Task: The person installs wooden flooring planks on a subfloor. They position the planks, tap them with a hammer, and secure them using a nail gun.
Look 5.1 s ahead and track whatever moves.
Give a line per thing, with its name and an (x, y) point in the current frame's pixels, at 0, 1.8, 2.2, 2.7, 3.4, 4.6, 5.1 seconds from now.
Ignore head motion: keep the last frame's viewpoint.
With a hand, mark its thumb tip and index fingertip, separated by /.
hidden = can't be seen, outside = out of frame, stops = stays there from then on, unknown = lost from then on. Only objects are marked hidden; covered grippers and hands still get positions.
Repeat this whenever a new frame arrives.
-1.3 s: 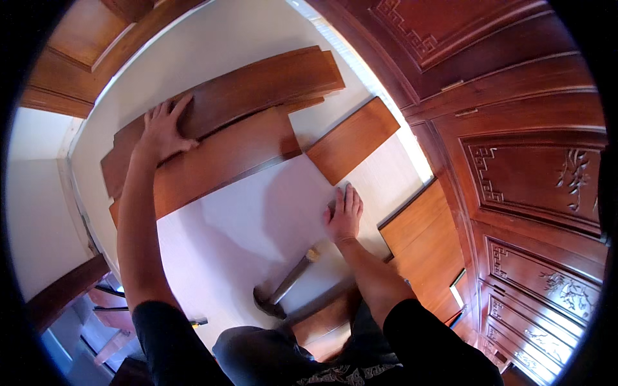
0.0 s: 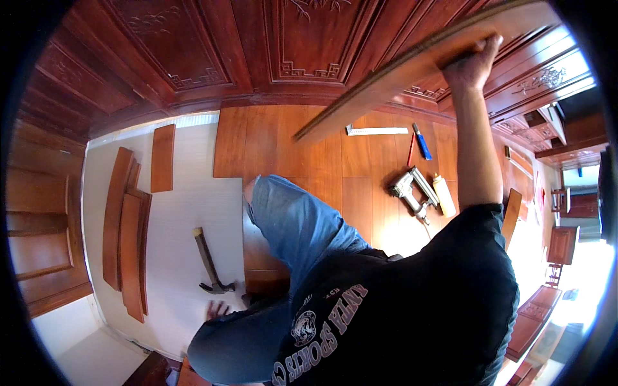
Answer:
long reddish-brown floor plank: (115, 212) (115, 212) (122, 213) (116, 215) (227, 277) (237, 272) (187, 226)
left hand: (197, 308)/(200, 297) (174, 262)/(171, 253) (124, 239)/(107, 233) (124, 249)/(107, 233) (261, 325)/(233, 319) (253, 297)/(228, 284) (216, 293)/(185, 286)
right hand: (501, 38)/(473, 18) (225, 159)/(221, 154) (196, 202)/(184, 194) (196, 202)/(186, 194) (215, 185)/(207, 177) (254, 180)/(247, 171) (189, 249)/(187, 228)

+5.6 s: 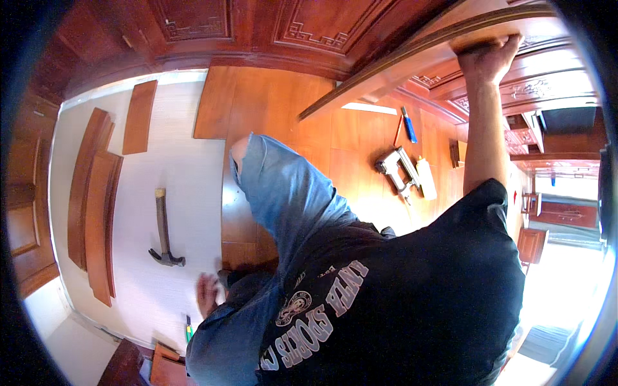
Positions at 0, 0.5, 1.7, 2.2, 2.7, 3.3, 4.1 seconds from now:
long reddish-brown floor plank: (425, 60) (443, 58) (417, 39) (423, 41) stops
long reddish-brown floor plank: (82, 179) (82, 179) (82, 179) (82, 179) (87, 185) (73, 207) (206, 245)
left hand: (206, 286)/(204, 276) (206, 294)/(203, 286) (218, 282)/(216, 276) (164, 240)/(163, 232) (88, 201)/(72, 191) (80, 253)/(64, 236) (224, 272)/(198, 256)
right hand: (521, 30)/(490, 6) (461, 58)/(448, 61) (443, 38)/(445, 43) (182, 136)/(177, 122) (163, 174)/(152, 166) (162, 174)/(151, 168) (235, 160)/(230, 154)

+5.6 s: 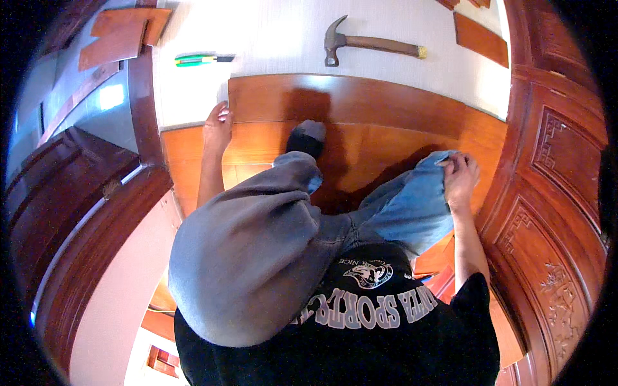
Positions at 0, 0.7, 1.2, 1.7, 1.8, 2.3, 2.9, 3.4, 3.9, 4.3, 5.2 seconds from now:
long reddish-brown floor plank: (343, 98) (348, 101) (367, 103) (536, 202) (551, 227) (535, 260) (537, 238) (545, 225) stops
left hand: (232, 112)/(224, 103) (232, 96)/(228, 97) (214, 90)/(211, 99) (228, 85)/(227, 74) (246, 95)/(246, 82) (271, 103)/(267, 88) (295, 86)/(290, 74) outside outside outside (219, 38)/(238, 32)
right hand: (452, 164)/(455, 158) (445, 160)/(452, 151) (375, 87)/(385, 80) (506, 165)/(519, 162) (541, 190)/(550, 190) (526, 227)/(536, 225) (532, 222)/(542, 217) (493, 56)/(494, 39) outside outside (375, 79)/(376, 31)

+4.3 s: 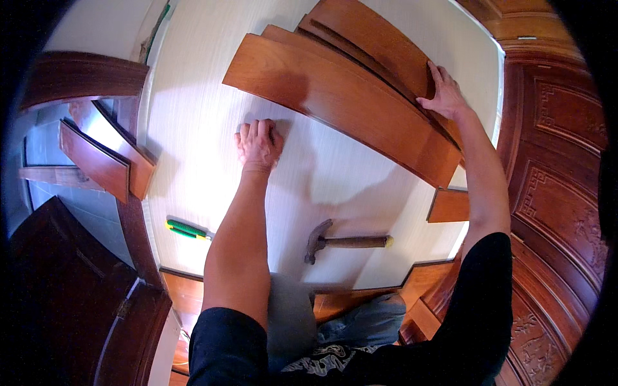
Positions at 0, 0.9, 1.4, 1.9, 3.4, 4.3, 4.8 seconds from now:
long reddish-brown floor plank: (396, 58) (338, 266) (323, 263) (313, 269) (307, 261) (297, 152) (297, 152)
left hand: (273, 131)/(269, 128) (212, 236)/(227, 219) (209, 261)/(208, 253) (219, 258)/(211, 251) (214, 261)/(210, 255) (252, 178)/(251, 172) (252, 182)/(252, 173)
right hand: (423, 98)/(433, 59) (339, 282)/(350, 255) (320, 285)/(323, 266) (340, 288)/(343, 274) (333, 284)/(342, 256) (383, 89)/(395, 66) (424, 91)/(444, 68)

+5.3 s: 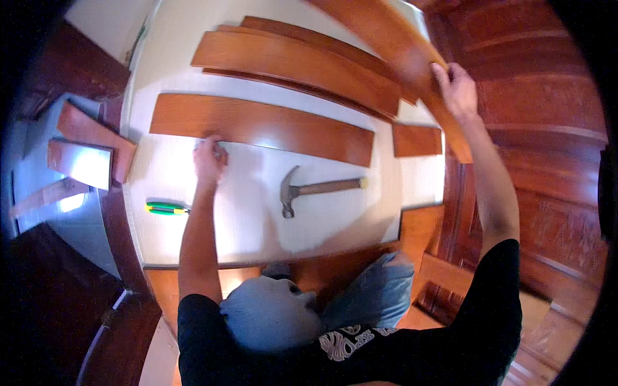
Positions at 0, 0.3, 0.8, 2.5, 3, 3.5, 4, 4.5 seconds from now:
long reddish-brown floor plank: (401, 48) (314, 208) (300, 220) (323, 222) (311, 217) stops
claw hammer with wooden handle: (321, 188) (321, 188) (321, 188) (377, 176) (348, 166) (354, 183) (368, 184) (368, 184)
left hand: (220, 149)/(218, 137) (162, 200)/(183, 186) (192, 229)/(193, 229) (215, 244)/(210, 243) (207, 253)/(218, 243) (211, 252)/(218, 241) (213, 244)/(206, 244) (202, 244)/(197, 242)
right hand: (432, 66)/(441, 69) (341, 192)/(351, 188) (312, 212)/(315, 203) (390, 178)/(387, 171) (354, 168)/(356, 158) (365, 192)/(360, 179) (419, 202)/(416, 195) (433, 229)/(433, 221)

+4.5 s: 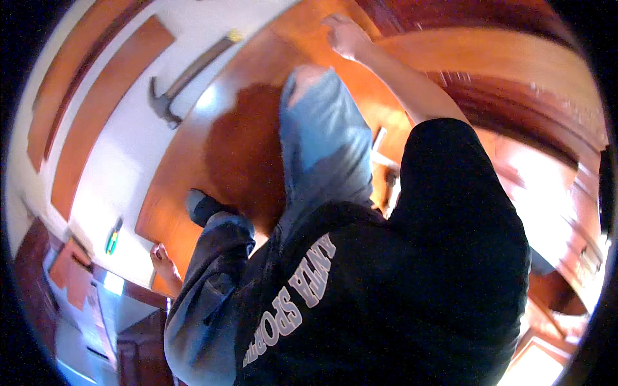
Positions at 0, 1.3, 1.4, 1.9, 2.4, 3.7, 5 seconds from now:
silver pneumatic nail gun: (391, 191) (415, 153) (418, 137) (99, 294) (90, 276) (95, 183) (165, 57)
left hand: (159, 246)/(159, 246) (185, 120)/(177, 104) (175, 124)/(165, 112) (131, 224)/(129, 219) (146, 222)/(140, 221) (175, 177)/(168, 169) (178, 180)/(173, 174)
right hand: (332, 35)/(324, 26) (417, 146)/(410, 144) (423, 124)/(420, 119) (155, 200)/(164, 177) (137, 231)/(137, 211) (172, 156)/(180, 140) (251, 39)/(255, 35)

